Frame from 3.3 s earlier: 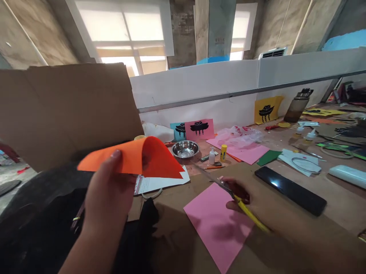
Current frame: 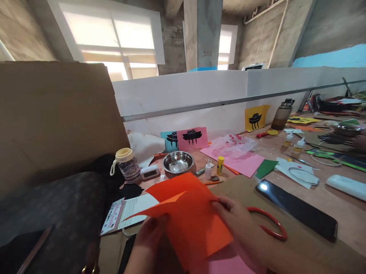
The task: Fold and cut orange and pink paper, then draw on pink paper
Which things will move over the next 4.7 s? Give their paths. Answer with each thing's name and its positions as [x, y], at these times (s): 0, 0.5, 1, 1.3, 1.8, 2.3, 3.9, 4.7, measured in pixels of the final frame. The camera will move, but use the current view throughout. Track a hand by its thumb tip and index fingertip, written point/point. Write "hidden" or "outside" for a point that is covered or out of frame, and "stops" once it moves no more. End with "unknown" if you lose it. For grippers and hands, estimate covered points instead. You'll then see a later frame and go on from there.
orange paper sheet: hidden [187, 223] [189, 226] [190, 227] [191, 228] [191, 223] [193, 233] [194, 232]
orange paper sheet: [186, 202] [269, 174] [273, 182] [250, 169] [250, 157] [225, 156] [228, 156] [216, 152]
right hand: [208, 201]/[205, 207] [271, 162]/[266, 165] [290, 165]/[294, 165] [283, 167]/[275, 174] [256, 161]/[255, 162] [234, 158]/[231, 159] [254, 164]/[252, 159] [227, 167]/[225, 159]

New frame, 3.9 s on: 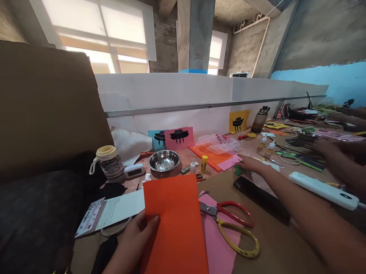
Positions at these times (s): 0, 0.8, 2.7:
orange paper sheet: [174, 227] [175, 227] [178, 252]
orange paper sheet: [213, 156] [202, 152] [202, 152]
left hand: [163, 216]/[165, 212] [163, 216]/[165, 211] [165, 226]/[166, 233]
right hand: [234, 163]/[233, 158] [211, 166]/[210, 159] [210, 165]/[211, 162]

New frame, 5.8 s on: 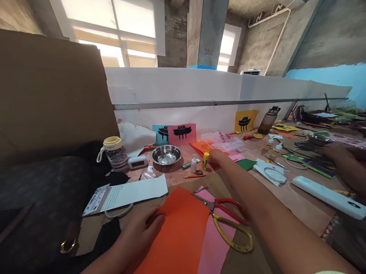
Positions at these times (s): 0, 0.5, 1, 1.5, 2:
orange paper sheet: [176, 231] [173, 235] [175, 238] [172, 238] [179, 228]
large pink paper sheet: [230, 154] [226, 155] [219, 157] [224, 154] [227, 154]
right hand: [208, 162]/[209, 160] [215, 166]/[215, 162] [215, 167]/[215, 163] [215, 162]/[215, 158] [220, 161]/[218, 156]

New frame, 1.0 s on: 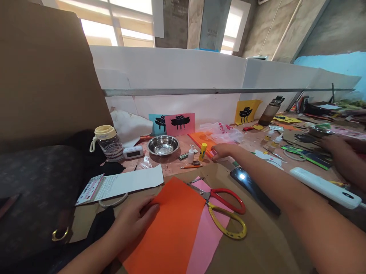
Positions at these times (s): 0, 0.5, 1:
orange paper sheet: [169, 226] [166, 226] [173, 217]
large pink paper sheet: [217, 148] [222, 145] [225, 145]

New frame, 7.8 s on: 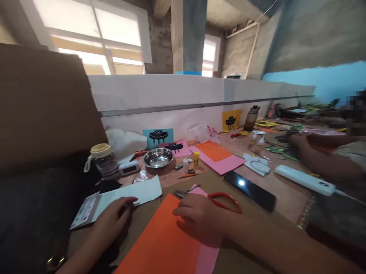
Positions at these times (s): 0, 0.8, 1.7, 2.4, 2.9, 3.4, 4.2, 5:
orange paper sheet: [163, 242] [163, 242] [163, 242] [163, 242] [163, 242] [161, 247] [158, 256] [168, 250]
pink card with black cutout: [175, 148] [175, 148] [175, 147] [169, 137] stops
right hand: [178, 226]/[171, 217] [204, 166]/[198, 166] [184, 144]/[185, 144] [182, 137]/[182, 137] [202, 150]/[198, 149] unknown

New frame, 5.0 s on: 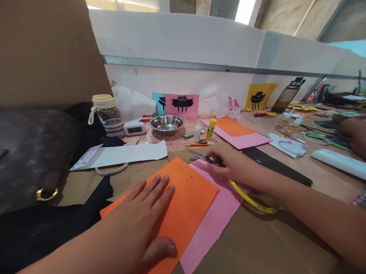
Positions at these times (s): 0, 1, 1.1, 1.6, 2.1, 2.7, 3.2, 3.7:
orange paper sheet: [169, 209] [172, 207] [174, 207] [180, 211] [191, 220] [191, 217] [188, 212] [169, 214]
scissors with red and yellow handles: [234, 177] [242, 168] [241, 168] [239, 166] stops
left hand: [179, 248]/[173, 192] [164, 225]/[176, 195] [168, 227]/[179, 194] [182, 245]/[172, 178] [194, 273]/[179, 193] [155, 210]/[152, 173] [150, 174]/[155, 155] [135, 157]/[137, 154]
right hand: [211, 160]/[211, 157] [220, 159]/[223, 156] [221, 158]/[225, 157] [223, 153]/[226, 146] [221, 153]/[221, 149] [220, 154]/[220, 150] [221, 154]/[220, 148] [219, 154]/[217, 147]

